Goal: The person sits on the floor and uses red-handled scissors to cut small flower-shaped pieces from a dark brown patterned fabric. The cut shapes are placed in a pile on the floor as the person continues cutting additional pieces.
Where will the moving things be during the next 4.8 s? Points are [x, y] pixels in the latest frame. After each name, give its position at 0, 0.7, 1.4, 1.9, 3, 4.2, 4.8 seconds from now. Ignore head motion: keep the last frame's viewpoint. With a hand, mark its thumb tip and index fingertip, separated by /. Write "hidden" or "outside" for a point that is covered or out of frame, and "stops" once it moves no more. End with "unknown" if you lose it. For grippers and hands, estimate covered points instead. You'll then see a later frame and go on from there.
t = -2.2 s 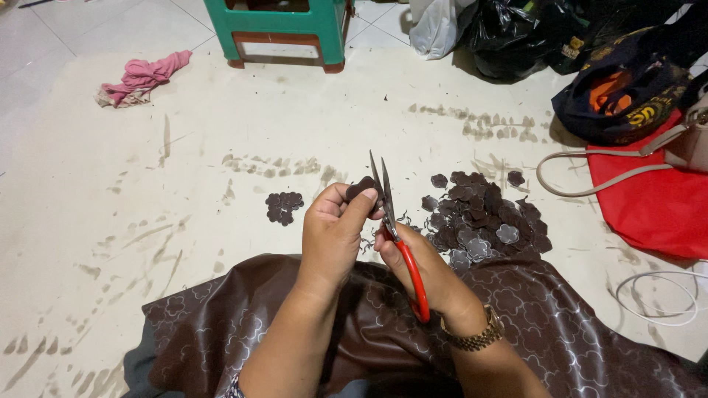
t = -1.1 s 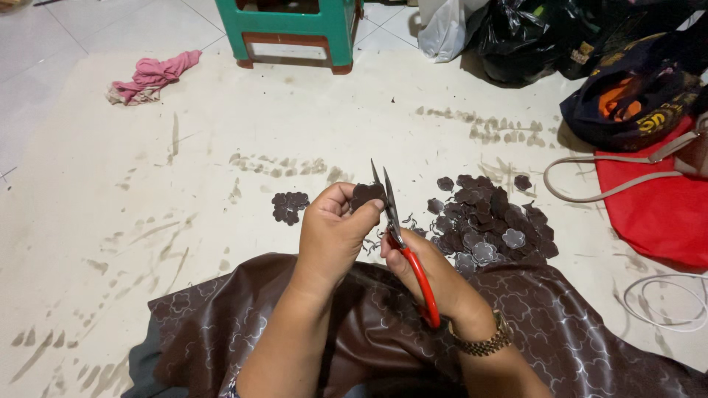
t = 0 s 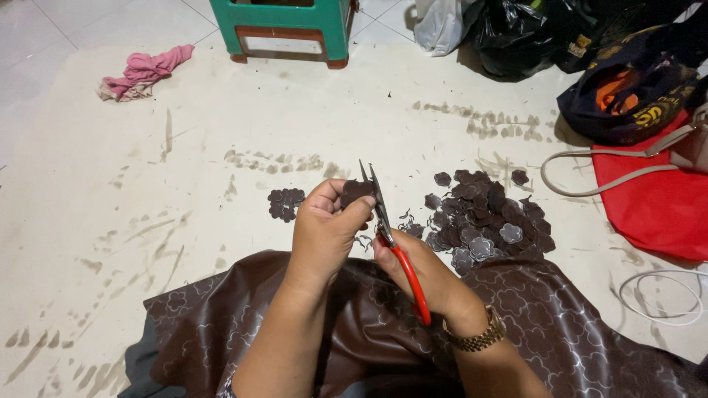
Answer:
left hand: [369, 199]/[365, 195] [366, 200]/[360, 196] [370, 199]/[371, 200] [369, 200]/[370, 202] [363, 199]/[363, 207] [367, 204]/[367, 211] [369, 203]/[371, 210]

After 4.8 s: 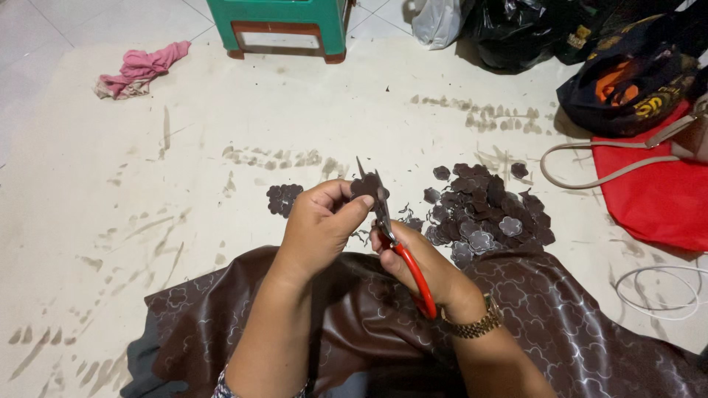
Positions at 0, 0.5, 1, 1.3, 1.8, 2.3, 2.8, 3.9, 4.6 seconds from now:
right hand: [381, 256]/[378, 252] [385, 252]/[383, 251] [387, 254]/[373, 244] [388, 248]/[377, 241] [386, 250]/[371, 227] [392, 250]/[377, 237] [393, 251]/[376, 231] [393, 254]/[385, 247] [394, 247]/[382, 240]

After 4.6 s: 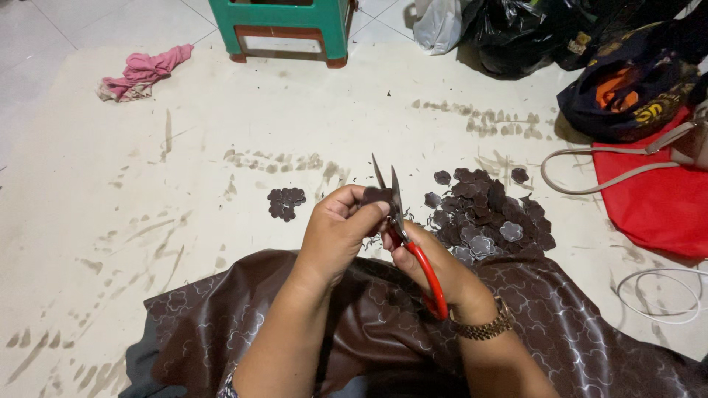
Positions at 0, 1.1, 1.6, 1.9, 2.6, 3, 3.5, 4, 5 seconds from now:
left hand: [382, 204]/[383, 205] [374, 202]/[373, 205] [380, 203]/[382, 205] [385, 203]/[383, 203] [383, 203]/[380, 207] [379, 201]/[378, 200] [376, 198]/[376, 197] [369, 195]/[372, 202] [370, 190]/[373, 199]
right hand: [395, 251]/[382, 244] [389, 255]/[391, 258] [397, 254]/[377, 241] [399, 249]/[383, 242] [390, 235]/[384, 244] [388, 235]/[379, 240] [387, 235]/[389, 250] [383, 246]/[377, 255] [386, 232]/[383, 254]

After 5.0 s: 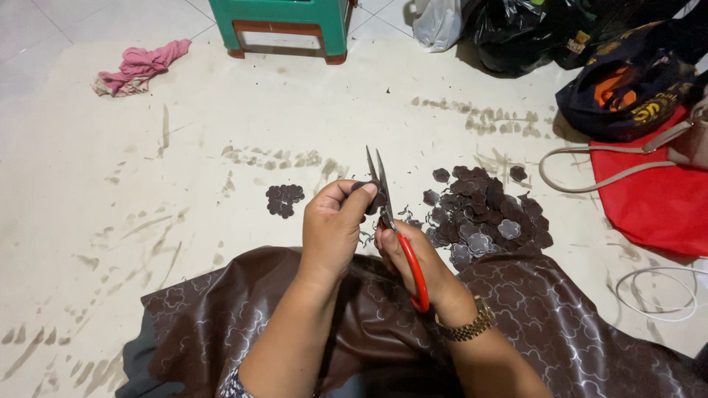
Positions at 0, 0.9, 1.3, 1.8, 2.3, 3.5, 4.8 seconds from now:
dark brown flower-shaped fabric piece: [368, 196] [355, 193] stops
left hand: [369, 187]/[372, 196] [358, 188]/[363, 194] [356, 186]/[361, 190] [358, 192]/[363, 194] [353, 188]/[363, 195] [361, 192]/[364, 197] [362, 194]/[365, 196]
right hand: [386, 229]/[382, 252] [379, 235]/[386, 257] [378, 236]/[387, 256] [382, 246]/[376, 257] stops

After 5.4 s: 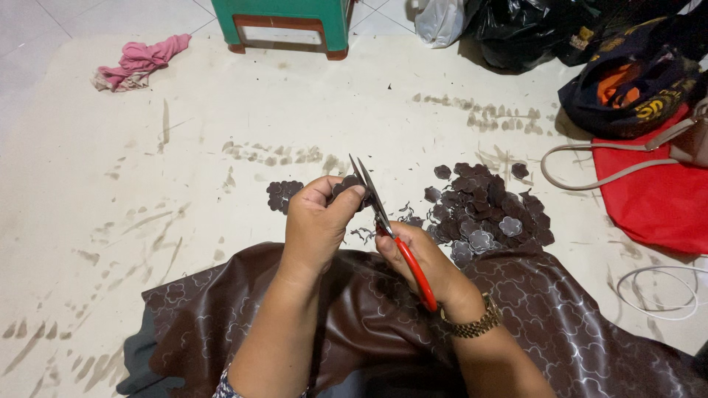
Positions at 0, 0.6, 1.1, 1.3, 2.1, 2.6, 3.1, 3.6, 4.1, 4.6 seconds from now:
red-handled scissors: [391, 231] [394, 225] [432, 200] [434, 203] [406, 214] [389, 232] stops
dark brown flower-shaped fabric piece: [351, 190] [348, 183] [370, 201] [387, 214] [378, 182] [369, 181] [374, 182] [373, 182] [371, 181] [367, 182]
left hand: [359, 189]/[363, 190] [355, 185]/[358, 188] [369, 203]/[381, 179] [386, 220]/[396, 187] [367, 189]/[364, 183] [362, 187]/[356, 186] [367, 189]/[360, 193] [366, 190]/[359, 193] [364, 190]/[358, 192] [360, 189]/[352, 191]
right hand: [381, 239]/[388, 258] [385, 230]/[397, 255] [416, 205]/[403, 226] [408, 217]/[403, 224] [377, 231]/[382, 235] [365, 253]/[369, 242] [370, 249]/[373, 249] [372, 248]/[372, 247] [379, 241]/[376, 247] [379, 238]/[377, 250]

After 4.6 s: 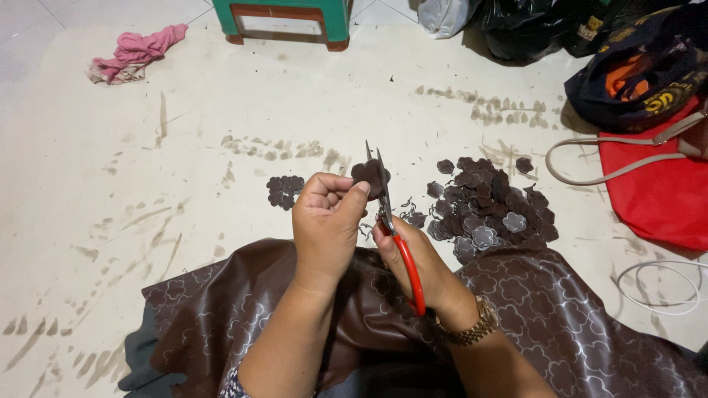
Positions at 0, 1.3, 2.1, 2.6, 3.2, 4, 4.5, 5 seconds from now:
dark brown flower-shaped fabric piece: [370, 178] [371, 181] [369, 185] [369, 189] [377, 191] stops
left hand: [362, 185]/[354, 188] [370, 187]/[362, 184] [370, 190]/[368, 190] [371, 194]/[366, 196] [376, 194]/[374, 198] [379, 195]/[376, 192] stops
right hand: [381, 236]/[380, 248] [382, 246]/[378, 245] [384, 248]/[378, 244] [383, 256]/[381, 244] [391, 252]/[379, 241] [389, 244]/[378, 241] [386, 237]/[376, 238] [389, 230]/[379, 243]

